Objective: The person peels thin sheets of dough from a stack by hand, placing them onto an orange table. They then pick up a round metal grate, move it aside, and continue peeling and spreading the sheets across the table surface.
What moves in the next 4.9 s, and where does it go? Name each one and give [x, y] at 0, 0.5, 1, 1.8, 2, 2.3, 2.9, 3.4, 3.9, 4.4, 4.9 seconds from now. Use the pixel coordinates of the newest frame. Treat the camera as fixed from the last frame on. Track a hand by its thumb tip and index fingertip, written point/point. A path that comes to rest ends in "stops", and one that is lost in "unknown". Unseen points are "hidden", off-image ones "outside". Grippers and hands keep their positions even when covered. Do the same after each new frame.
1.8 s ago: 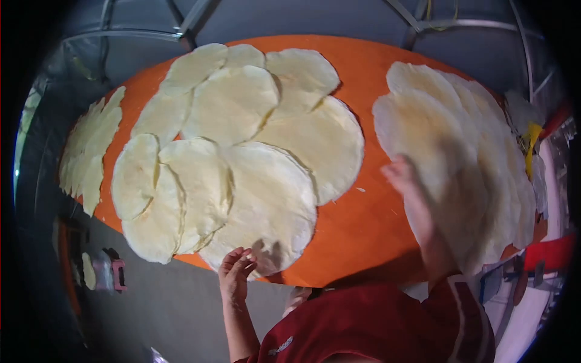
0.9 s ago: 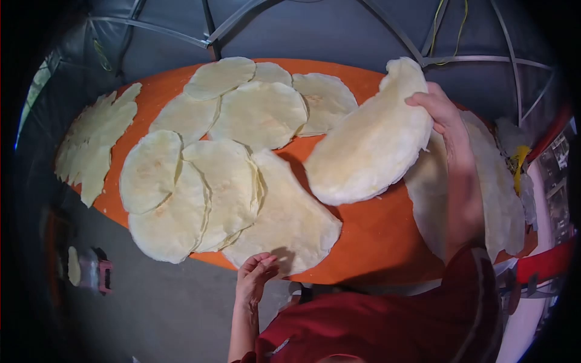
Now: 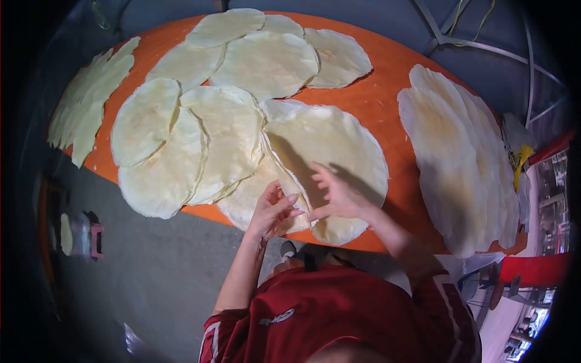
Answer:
thin round dough sheet: [331, 163] [327, 161] [393, 162] [420, 200] stops
thin round dough sheet: hidden hidden [283, 172] [296, 178] [293, 176] [296, 174] [418, 154] stops
thin round dough sheet: hidden hidden hidden hidden hidden [231, 181] [269, 183] [361, 96] [411, 103] stops
thin round dough sheet: [250, 200] [250, 200] [250, 200] [250, 200] [250, 200] [250, 200] [250, 200] [250, 200] [250, 200] [326, 161] [329, 155]
left hand: [289, 195]/[289, 180] [279, 189]/[280, 183] [220, 180]/[223, 177] [251, 208]/[245, 174] [248, 201]/[238, 176] [209, 188]/[213, 193] [186, 206]/[220, 201] [214, 216]/[226, 206] [247, 235]/[247, 233] [280, 225]/[279, 210] [301, 200]/[289, 190]
right hand: [314, 212]/[320, 162] [289, 196]/[293, 186] [440, 177]/[441, 165] [239, 197]/[247, 172] [248, 190]/[243, 183] [322, 150]/[321, 153] [288, 202]/[289, 172] [413, 80]/[407, 75] [355, 170]/[344, 159] [389, 164]/[376, 157] [319, 209]/[306, 184]

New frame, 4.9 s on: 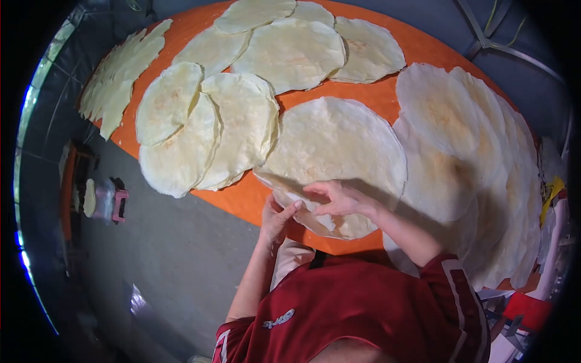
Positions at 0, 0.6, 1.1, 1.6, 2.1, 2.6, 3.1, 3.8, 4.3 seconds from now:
thin round dough sheet: [334, 159] [439, 69] [457, 77] hidden hidden hidden hidden hidden hidden
thin round dough sheet: hidden [337, 171] [353, 146] [439, 123] [442, 103] hidden hidden hidden hidden
thin round dough sheet: [369, 50] [369, 50] [369, 50] [369, 50] [367, 48] [368, 46] [370, 17] [248, 127] [255, 123]
left hand: [297, 202]/[289, 189] [280, 209]/[283, 204] [262, 180]/[290, 168] [254, 182]/[264, 175] [216, 187]/[221, 181] [215, 189]/[218, 184] [213, 186]/[221, 182] [198, 159]/[208, 152] [215, 159]/[213, 152]
right hand: [314, 216]/[306, 187] [481, 49]/[486, 54] [313, 177]/[311, 181] [495, 145]/[497, 139] [372, 64]/[374, 70] [376, 61]/[381, 61] outside [251, 123]/[259, 95] [224, 167]/[226, 146]

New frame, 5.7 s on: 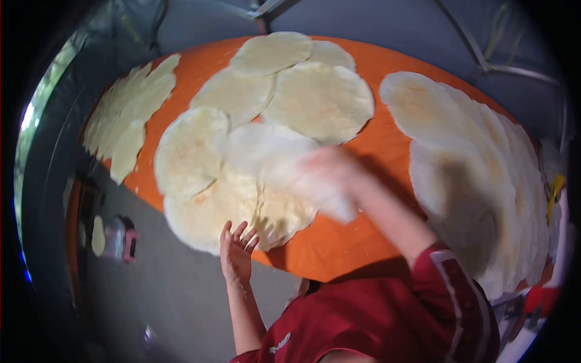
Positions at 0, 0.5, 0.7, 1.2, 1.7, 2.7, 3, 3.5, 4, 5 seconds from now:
thin round dough sheet: [286, 168] [422, 165] [422, 165] [422, 165] [422, 165] [422, 165] hidden hidden hidden hidden
thin round dough sheet: [286, 213] [286, 213] [286, 213] [284, 211] [314, 224] [323, 225] [388, 216] [352, 260] stops
thin round dough sheet: hidden hidden hidden hidden hidden [281, 232] [262, 198] [270, 201] [349, 161] [384, 210]
thin round dough sheet: hidden hidden hidden hidden hidden hidden hidden hidden [245, 207] [372, 127]
left hand: [224, 235]/[231, 222] [228, 270]/[226, 265] [221, 250]/[222, 246] [244, 255]/[260, 246] [289, 247]/[280, 219] [265, 229]/[266, 221] [196, 197]/[200, 191] [219, 214]/[217, 204] [203, 213]/[205, 211] [176, 237]/[173, 235]
right hand: [309, 166]/[307, 168] [456, 176]/[472, 166] [329, 193]/[350, 174] [358, 221]/[364, 209] [291, 262]/[315, 220] [314, 239]/[319, 219] [445, 243]/[453, 230] [223, 227]/[239, 204] [413, 144]/[415, 142] [443, 128]/[441, 126]

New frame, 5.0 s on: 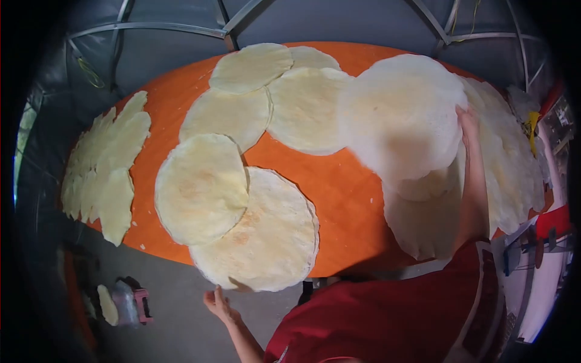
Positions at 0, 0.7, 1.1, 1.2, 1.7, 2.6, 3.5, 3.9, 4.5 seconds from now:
thin round dough sheet: [402, 116] [407, 96] hidden hidden hidden hidden hidden hidden hidden
thin round dough sheet: [309, 109] [307, 96] [307, 168] [308, 167] [317, 166] [366, 93] hidden hidden hidden
thin round dough sheet: hidden hidden hidden hidden [287, 216] [274, 177] [342, 150] hidden hidden
thin round dough sheet: [202, 189] [202, 189] [202, 189] [202, 189] [202, 189] [202, 189] [202, 189] [190, 185] [154, 110]
left hand: [217, 287]/[210, 285] [199, 290]/[197, 287] [290, 200]/[276, 197] [290, 202]/[278, 200] [261, 223]/[260, 217] [221, 256]/[218, 248] [210, 295]/[207, 291] [197, 263]/[201, 258] [203, 255]/[203, 250]
right hand: [452, 105]/[448, 103] [330, 113]/[332, 114] [299, 201]/[306, 206] [297, 202]/[301, 208] [324, 156]/[326, 153] [297, 176]/[290, 176] [228, 223]/[212, 209] [214, 201]/[208, 200] [148, 88]/[142, 90]

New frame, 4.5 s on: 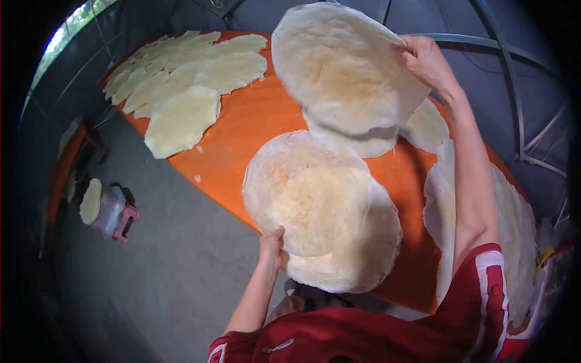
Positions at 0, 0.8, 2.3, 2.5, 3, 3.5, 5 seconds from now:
thin round dough sheet: [307, 192] [436, 168] hidden hidden hidden hidden hidden
thin round dough sheet: [359, 250] [335, 231] [458, 212] [458, 212] hidden hidden hidden
thin round dough sheet: hidden hidden [313, 220] [323, 211] [452, 207] [453, 198] hidden
thin round dough sheet: [354, 141] [354, 141] [354, 141] [354, 141] [354, 141] [383, 110] [253, 146]
thin round dough sheet: [383, 88] [383, 88] [383, 88] [383, 88] [383, 88] [383, 88] [362, 120]
thin round dough sheet: [425, 125] [425, 125] [425, 125] [425, 125] [425, 125] [426, 126] [352, 156]
left hand: [283, 227]/[279, 222] [276, 258]/[281, 252] [253, 232]/[279, 231] [263, 226]/[286, 221] [306, 175]/[315, 177] [340, 133]/[339, 143] [322, 145]/[303, 137]
right hand: [398, 63]/[386, 56] [489, 208]/[485, 203] [341, 242]/[352, 226] [298, 238]/[302, 238] [482, 230]/[488, 231] [416, 148]/[417, 140] [365, 133]/[370, 140]

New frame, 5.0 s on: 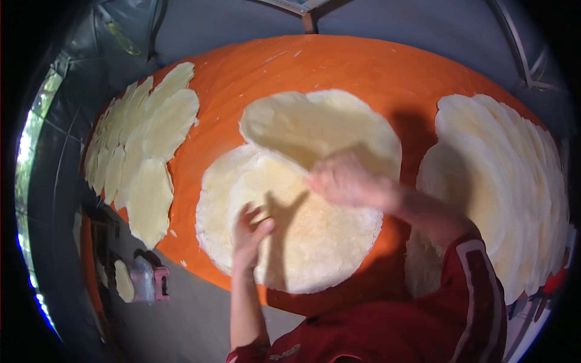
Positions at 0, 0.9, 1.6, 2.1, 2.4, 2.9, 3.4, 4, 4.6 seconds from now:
thin round dough sheet: [318, 134] [363, 89] [240, 103] [312, 179] [313, 179] [425, 82] [433, 97] stops
thin round dough sheet: [304, 222] [295, 202] [282, 274] [282, 274] [282, 274] hidden hidden [280, 220] [271, 220]
thin round dough sheet: hidden hidden hidden hidden hidden [299, 201] [310, 188] [433, 152] [432, 195]
left hand: [264, 221]/[246, 205] [240, 236]/[240, 237] [292, 255]/[268, 225] [273, 239]/[269, 222] [271, 239]/[270, 217] [249, 240]/[257, 234] [235, 238]/[264, 221] [241, 262]/[238, 252] [256, 266]/[241, 243]
right hand: [313, 181]/[327, 181] [372, 28]/[373, 28] [266, 192]/[255, 176] [290, 256]/[291, 239] [294, 241]/[298, 229] [485, 69]/[487, 72] [285, 239]/[288, 229] [450, 161]/[467, 146] [257, 233]/[263, 232]

